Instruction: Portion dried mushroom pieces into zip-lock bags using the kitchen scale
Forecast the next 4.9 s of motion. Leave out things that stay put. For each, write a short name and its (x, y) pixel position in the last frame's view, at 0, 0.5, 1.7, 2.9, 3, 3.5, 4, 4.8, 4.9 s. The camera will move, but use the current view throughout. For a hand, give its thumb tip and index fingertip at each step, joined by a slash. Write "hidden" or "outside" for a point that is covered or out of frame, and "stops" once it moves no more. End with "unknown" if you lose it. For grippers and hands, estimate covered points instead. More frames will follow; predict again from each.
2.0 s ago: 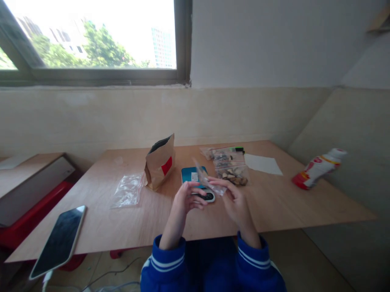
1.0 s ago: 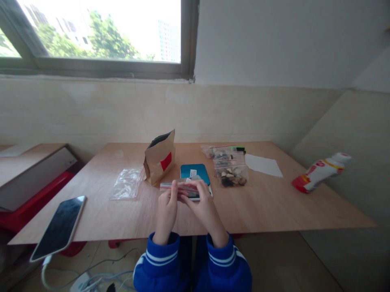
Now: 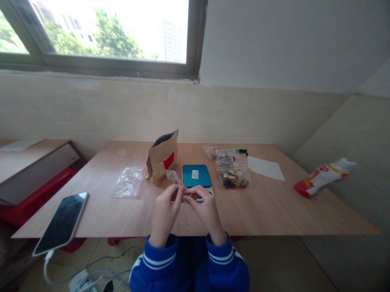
clear zip-lock bag: (177, 183) (175, 189) (199, 192) (181, 189) (179, 185) (179, 184) (177, 185) (170, 178) (170, 179)
brown dried mushroom pieces: hidden hidden hidden (191, 190) (191, 182) (184, 132) (166, 141) hidden hidden
left hand: (183, 190)/(185, 195) (186, 190)/(183, 203) (188, 191)/(191, 186) (167, 185)/(173, 185) (167, 185)/(173, 184) (170, 187)/(175, 184) (167, 187)/(170, 185) (163, 183)/(166, 174) (163, 183)/(166, 174)
right hand: (183, 194)/(184, 195) (185, 196)/(181, 195) (213, 187)/(207, 183) (181, 193)/(182, 182) (180, 187)/(181, 175) (181, 137)/(182, 125) (166, 142)/(164, 139) (185, 185)/(176, 185) (185, 190)/(176, 188)

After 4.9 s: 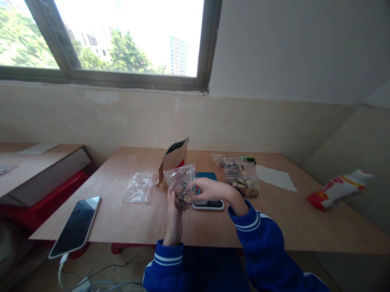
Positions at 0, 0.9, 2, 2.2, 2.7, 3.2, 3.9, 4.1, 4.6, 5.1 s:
clear zip-lock bag: (181, 186) (181, 187) (181, 187) (180, 186) (180, 184) (185, 187) (184, 189) (183, 189) (167, 190) (167, 190)
left hand: (175, 189)/(177, 180) (172, 190)/(173, 183) (170, 190)/(173, 182) (170, 190)/(172, 181) (173, 190)/(175, 181) (174, 189)/(177, 180) (174, 189)/(174, 182) (173, 190)/(173, 182) (158, 193)/(164, 185) (157, 193)/(164, 187)
right hand: (196, 198)/(187, 195) (196, 152)/(194, 149) (192, 146)/(182, 148) (197, 174)/(190, 180) (189, 189)/(182, 192) (186, 200)/(182, 199) (188, 138)/(188, 135) (181, 148)/(176, 150) (193, 159)/(187, 159) (185, 207)/(184, 204)

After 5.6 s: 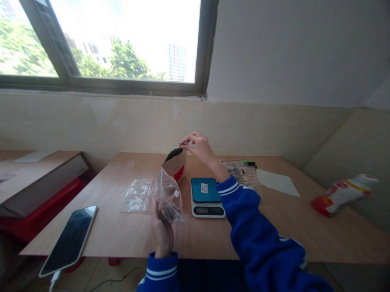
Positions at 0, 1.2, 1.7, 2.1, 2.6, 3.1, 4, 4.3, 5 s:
clear zip-lock bag: (167, 198) (185, 203) (190, 202) (191, 202) (190, 202) (180, 202) (179, 203) (179, 203) (184, 203)
brown dried mushroom pieces: hidden hidden hidden hidden (187, 214) (195, 204) (184, 153) hidden hidden
left hand: (157, 201)/(165, 194) (172, 200)/(177, 195) (177, 200)/(179, 196) (178, 200)/(182, 195) (177, 201)/(177, 195) (166, 198)/(170, 191) (162, 199)/(169, 194) (164, 197)/(171, 193) (170, 200)/(174, 192)
right hand: (182, 147)/(182, 145) (186, 206)/(182, 206) unknown

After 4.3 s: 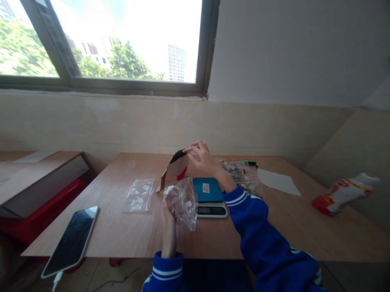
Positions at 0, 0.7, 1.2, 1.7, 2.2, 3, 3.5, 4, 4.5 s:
clear zip-lock bag: (181, 203) (187, 203) (185, 202) (183, 202) (182, 200) (177, 196) (183, 205) (183, 215) (173, 216)
dark dried mushroom pieces: hidden hidden (185, 213) (192, 210) (198, 153) hidden hidden hidden hidden
right hand: (189, 155)/(184, 152) (189, 227)/(173, 209) (187, 225)/(175, 220) (187, 217)/(181, 215) (196, 157)/(195, 151) (189, 208)/(194, 185) (192, 212)/(194, 197) (186, 231)/(187, 207) (182, 226)/(183, 213)

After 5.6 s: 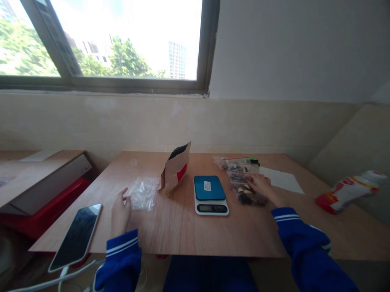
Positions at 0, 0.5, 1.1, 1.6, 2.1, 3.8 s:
zip-lock bag of dried mushrooms: (249, 190) (255, 190) (216, 215) (203, 206) (203, 206) (210, 207)
left hand: (129, 196)/(128, 188) (129, 198)/(132, 193) (203, 206)/(208, 215) (204, 210)/(208, 218) (209, 214)/(210, 219) (194, 207)/(195, 198)
right hand: (250, 181)/(245, 178) (262, 185)/(262, 188) (211, 213)/(210, 215) (211, 216)/(209, 218) (209, 217)/(211, 221) (229, 203)/(237, 197)

